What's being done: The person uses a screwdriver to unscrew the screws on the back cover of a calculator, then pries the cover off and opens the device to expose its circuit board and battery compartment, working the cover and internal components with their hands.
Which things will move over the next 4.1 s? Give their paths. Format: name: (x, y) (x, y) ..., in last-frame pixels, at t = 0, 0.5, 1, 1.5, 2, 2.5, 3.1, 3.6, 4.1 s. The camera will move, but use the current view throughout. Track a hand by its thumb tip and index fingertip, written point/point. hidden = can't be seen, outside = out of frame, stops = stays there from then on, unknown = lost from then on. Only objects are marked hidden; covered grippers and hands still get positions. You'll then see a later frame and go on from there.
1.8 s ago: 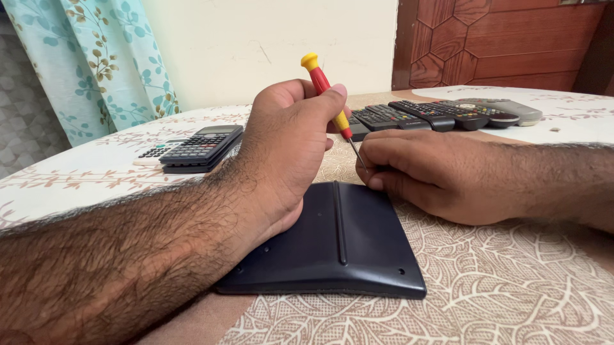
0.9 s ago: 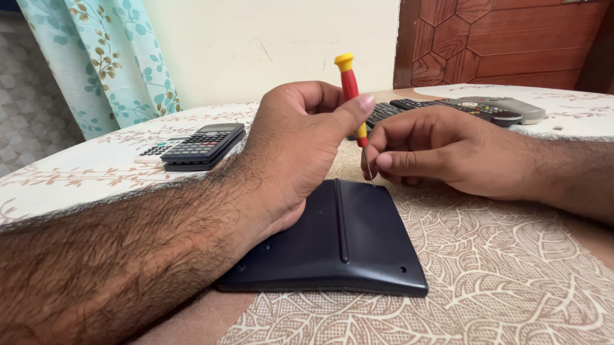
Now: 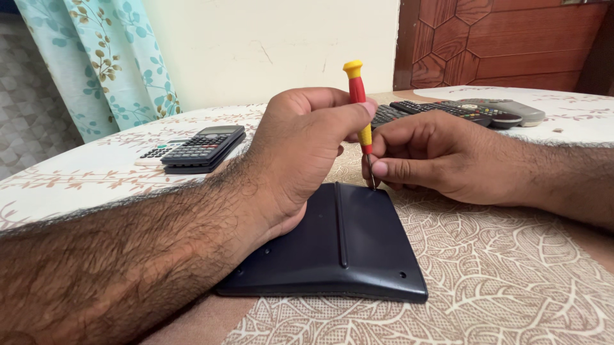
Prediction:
red and yellow screwdriver: (362, 117) (368, 118) (364, 115) (354, 109) (352, 107) (345, 101) (345, 101) (365, 105) (374, 115)
tiny black screw: (375, 190) (374, 190) (377, 189) (373, 185) hidden hidden (392, 182) stops
left hand: (369, 111)/(373, 127) (388, 117)/(372, 126) (374, 113)/(369, 124) (368, 104)/(362, 120) (364, 101)/(359, 118) (352, 97)/(353, 109) (356, 100)/(352, 108) (362, 111)/(357, 117) (396, 259)/(364, 188)
right hand: (376, 165)/(373, 182) (376, 171)/(366, 184) (380, 180)/(362, 181) (368, 192)/(372, 195) (377, 157)/(385, 174) (383, 169)/(388, 167) (382, 166)/(382, 165) (391, 146)/(383, 146) (393, 140)/(387, 127)

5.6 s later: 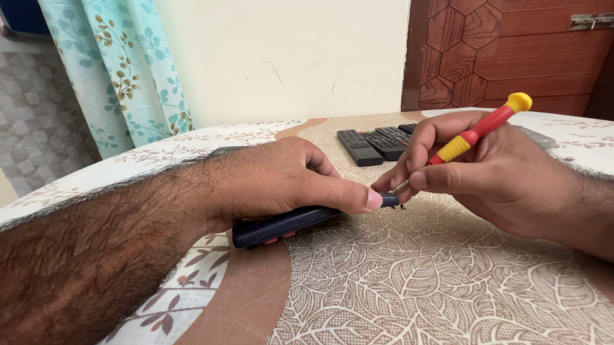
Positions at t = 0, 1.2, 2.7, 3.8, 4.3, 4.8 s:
red and yellow screwdriver: (465, 141) (437, 191) (461, 162) (465, 194) (459, 194) (469, 177)
dark navy desktop calculator: (309, 213) (317, 229) (313, 211) (312, 197) (317, 181) (318, 184)
left hand: (367, 202)/(327, 203) (359, 257)/(339, 208) (343, 220)/(320, 203) (361, 173)/(337, 201) (355, 160)/(345, 186) (359, 153)/(349, 184)
right hand: (418, 179)/(417, 177) (405, 241)/(398, 229) (400, 193)/(400, 184) (396, 201)/(401, 182) (395, 187)/(395, 170) (394, 182)/(399, 167)

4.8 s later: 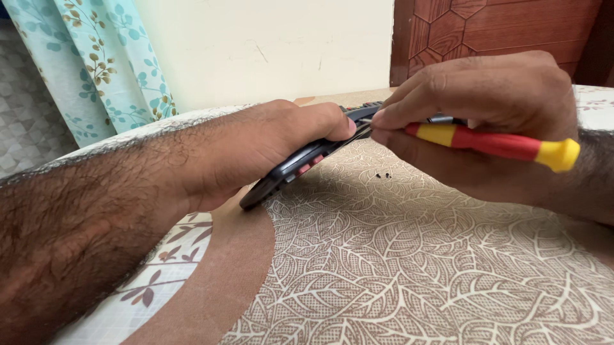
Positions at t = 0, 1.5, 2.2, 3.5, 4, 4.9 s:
red and yellow screwdriver: (459, 137) (465, 128) (471, 46) (425, 99) (444, 74) (424, 180)
dark navy desktop calculator: (304, 155) (312, 147) (313, 150) (310, 182) (306, 176) (313, 200)
left hand: (346, 122)/(337, 157) (342, 116)/(345, 146) (328, 158)/(309, 107) (331, 198)/(308, 131) (324, 184)/(317, 125) (363, 235)/(347, 173)
right hand: (381, 148)/(386, 131) (393, 125)/(397, 106) (421, 66)/(413, 84) (395, 144)/(394, 163) (407, 130)/(401, 140) (392, 230)/(383, 220)

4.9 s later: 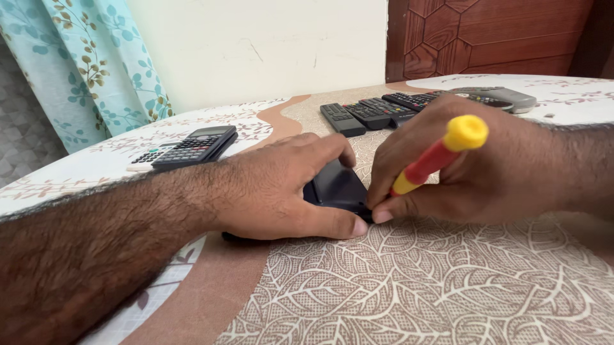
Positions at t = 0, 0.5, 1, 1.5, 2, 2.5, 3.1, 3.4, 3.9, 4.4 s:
red and yellow screwdriver: (415, 173) (426, 122) (443, 93) (447, 83) (449, 74) (440, 84) (497, 120) (476, 131) (460, 152) (457, 147)
dark navy desktop calculator: (305, 196) (306, 190) (297, 175) (295, 172) (295, 174) (295, 178) (289, 169) (287, 167) (282, 160) (290, 161)
left hand: (355, 231)/(340, 169) (360, 215)/(326, 148) (355, 170)/(310, 117) (354, 158)/(311, 113) (352, 162)/(315, 118) (352, 173)/(313, 121) (346, 133)/(300, 110) (346, 129)/(299, 109) (339, 118)/(297, 110) (342, 110)/(293, 98)
right hand: (384, 225)/(375, 215) (390, 179)/(382, 182) (394, 132)/(379, 140) (394, 119)/(377, 131) (442, 12)/(409, 111) (427, 32)/(399, 128) (434, 130)/(418, 132) (413, 166)/(407, 138) (380, 176)/(397, 156) (377, 164)/(386, 148)

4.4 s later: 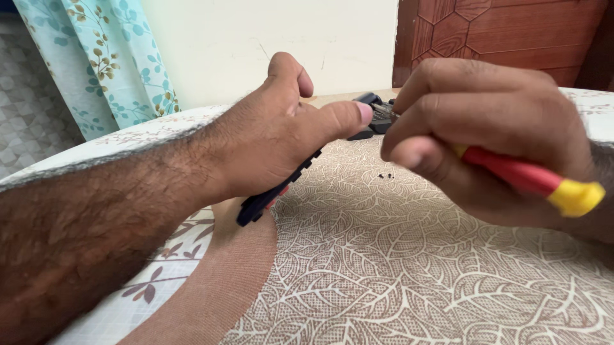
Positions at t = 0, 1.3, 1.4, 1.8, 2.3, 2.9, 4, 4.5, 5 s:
red and yellow screwdriver: (472, 153) (496, 122) (494, 117) (497, 147) (497, 159) (556, 45) (490, 85) (486, 80) (506, 93)
dark navy desktop calculator: (300, 163) (303, 170) (301, 170) (310, 164) (310, 163) (313, 165) (313, 172) (305, 180) (309, 180)
left hand: (355, 114)/(305, 101) (355, 124)/(303, 100) (350, 124)/(299, 102) (367, 101)/(312, 93) (371, 106)/(321, 92) (373, 115)/(327, 90) (376, 152)/(329, 109) (377, 158)/(335, 109) (373, 144)/(328, 104)
right hand: (391, 167)/(399, 153) (423, 99)/(398, 139) (419, 96)/(399, 144) (410, 138)/(411, 147) (405, 150)/(412, 146) (521, 7)/(461, 57) (456, 45)/(422, 115) (454, 47)/(421, 139) (488, 56)/(417, 124)

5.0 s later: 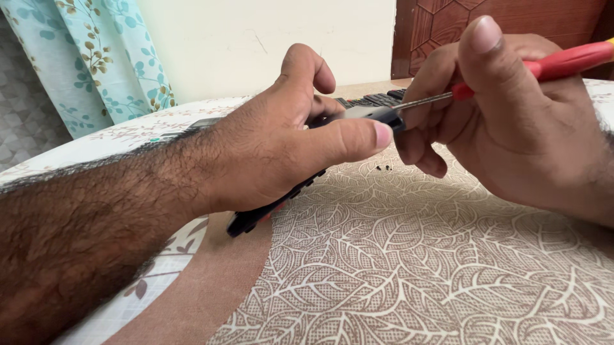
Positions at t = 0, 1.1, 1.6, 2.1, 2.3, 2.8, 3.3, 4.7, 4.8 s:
red and yellow screwdriver: (511, 77) (450, 93) (448, 93) (437, 116) (431, 118) (423, 113) (441, 96) (436, 102) (436, 100)
dark navy desktop calculator: (307, 171) (318, 189) (326, 188) (330, 203) (331, 206) (330, 206) (325, 209) (325, 197) (325, 192)
left hand: (373, 133)/(327, 92) (373, 224)/(344, 126) (378, 225)/(347, 128) (388, 247)/(351, 130) (393, 259)/(361, 131) (393, 259)/(358, 121) (369, 283)/(377, 148) (366, 266)/(378, 120) (384, 245)/(372, 120)
right hand: (493, 37)/(418, 112) (402, 83)/(402, 134) (398, 86)/(401, 138) (383, 114)/(399, 155) (374, 112)/(392, 155) (379, 107)/(411, 170) (393, 81)/(419, 135) (394, 100)/(409, 145) (393, 99)/(407, 143)

